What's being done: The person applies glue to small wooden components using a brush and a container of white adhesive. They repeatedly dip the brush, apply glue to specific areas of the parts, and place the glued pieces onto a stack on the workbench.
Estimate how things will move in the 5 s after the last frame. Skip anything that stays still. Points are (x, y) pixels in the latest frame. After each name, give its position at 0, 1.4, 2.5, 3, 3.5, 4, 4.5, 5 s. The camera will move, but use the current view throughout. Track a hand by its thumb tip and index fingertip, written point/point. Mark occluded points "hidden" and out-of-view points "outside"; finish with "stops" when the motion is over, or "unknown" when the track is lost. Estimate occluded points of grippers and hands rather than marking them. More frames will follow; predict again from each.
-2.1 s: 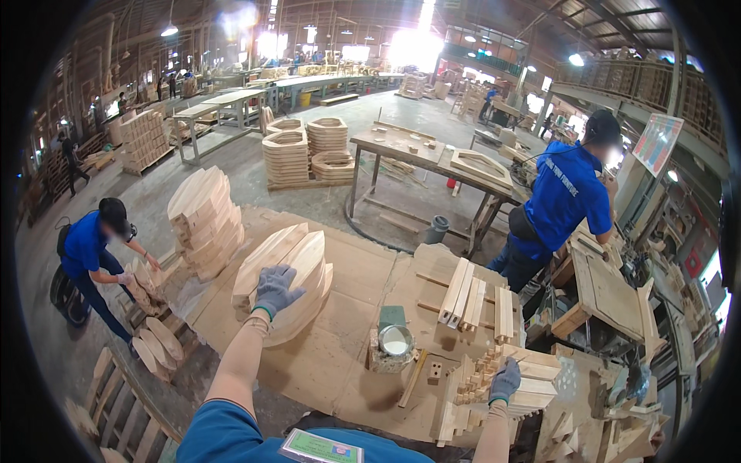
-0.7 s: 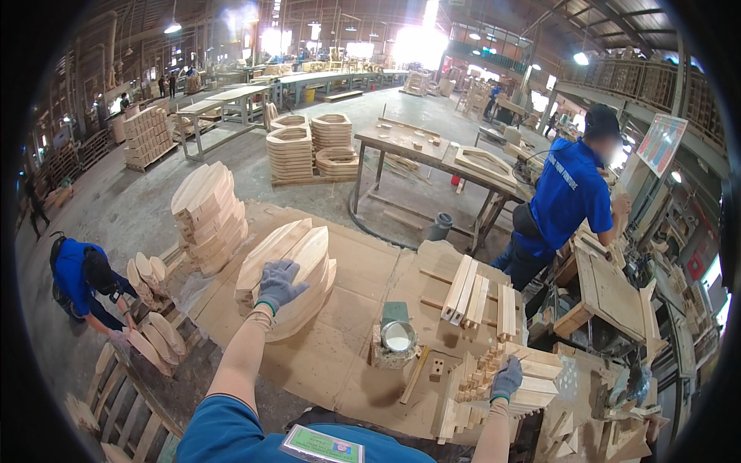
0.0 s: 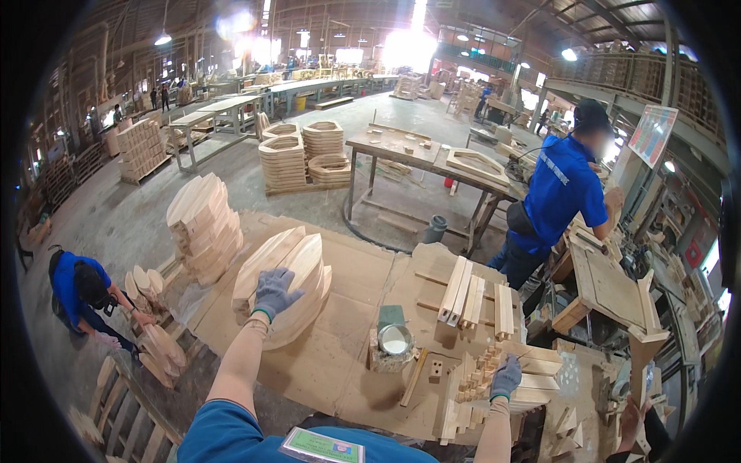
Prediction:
thin glue brush: (513, 360) hidden (510, 355) (512, 354) (507, 355) (500, 384) outside outside
left hand: (303, 292)/(293, 274) (306, 293)/(296, 273) (293, 290)/(285, 269) (293, 290)/(285, 271) (294, 290)/(288, 267) (352, 331)/(357, 307) (490, 405)/(510, 373) (513, 402)/(529, 372)
right hand: (507, 359)/(509, 353) (507, 364)/(511, 356) (497, 360)/(499, 353) (498, 361)/(500, 354) (498, 359)/(499, 353) (481, 384)/(489, 377) (527, 452)/(528, 439) outside/(550, 452)

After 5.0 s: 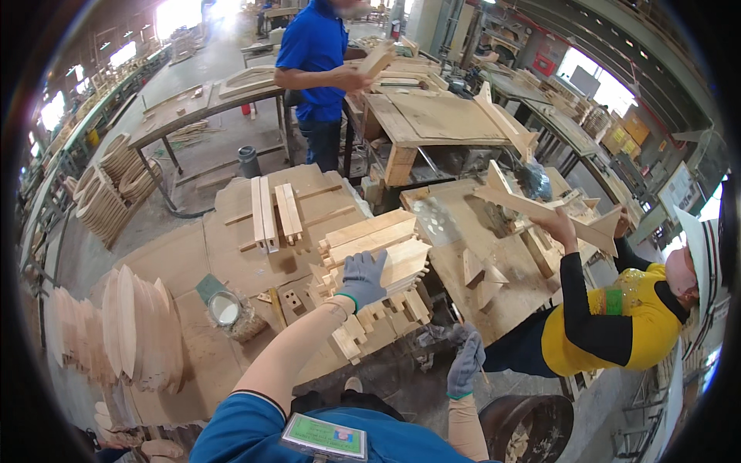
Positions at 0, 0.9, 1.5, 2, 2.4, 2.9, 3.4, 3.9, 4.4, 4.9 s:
thin glue brush: (478, 362) (241, 379) (182, 339) (201, 329) (218, 288) (259, 301) (264, 315) (206, 334) (204, 339) (211, 329)
bundle of doweled wooden slats: (388, 264) (179, 329) (177, 349) (192, 338) (185, 329) (186, 372) (184, 369) (198, 348) stops
left hand: (385, 289)/(379, 250) (175, 333)/(192, 312) (186, 379)/(195, 349) (199, 366)/(194, 326) (207, 367)/(174, 341) (210, 407)/(180, 383) (207, 404)/(179, 382) (212, 387)/(188, 359) (209, 385)/(184, 359) (210, 389)/(179, 358)
right hand: (476, 334)/(465, 320) (211, 368)/(203, 338) (154, 334)/(162, 311) (171, 320)/(180, 297) (220, 291)/(217, 289) (246, 305)/(246, 306) (257, 308)/(256, 311) (197, 336)/(203, 334) (204, 343)/(206, 338) (204, 333)/(209, 332)

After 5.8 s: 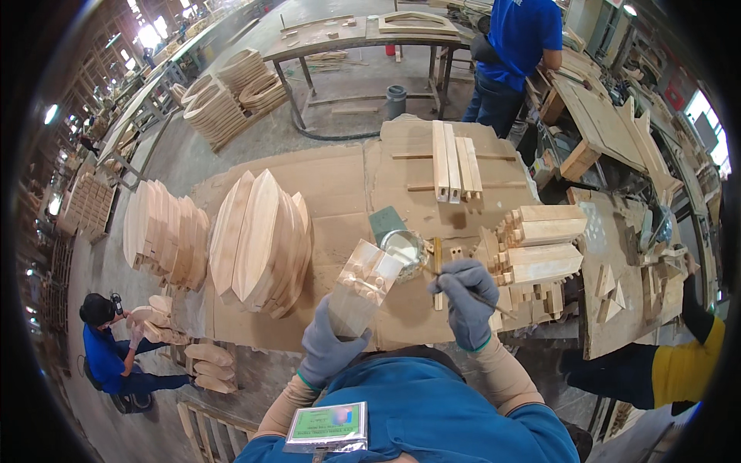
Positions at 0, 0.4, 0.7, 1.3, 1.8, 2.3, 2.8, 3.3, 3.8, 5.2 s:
thin glue brush: (455, 286) (447, 281) (456, 254) (440, 292) (459, 248) (436, 248) (446, 244) (443, 257) (446, 275) (466, 283)
bundle of doweled wooden slats: (360, 289) (367, 298) (373, 306) (377, 236) (321, 254) (312, 310) (319, 285) (322, 292) (321, 297) (334, 342)
left hand: (368, 334)/(332, 294) (362, 337)/(337, 292) (356, 339)/(345, 294) (328, 222)/(313, 192) (337, 284)/(306, 250) (331, 318)/(319, 281) (341, 296)/(345, 262) (341, 301)/(349, 265) (339, 310)/(346, 270) (330, 363)/(365, 327)
right hand: (441, 285)/(449, 291) (442, 273)/(449, 279) (457, 255)/(457, 256) (403, 297)/(388, 249) (449, 243)/(442, 241) (437, 243)/(436, 244) (452, 233)/(447, 239) (443, 253)/(447, 255) (450, 272)/(454, 273) (444, 305)/(450, 293)

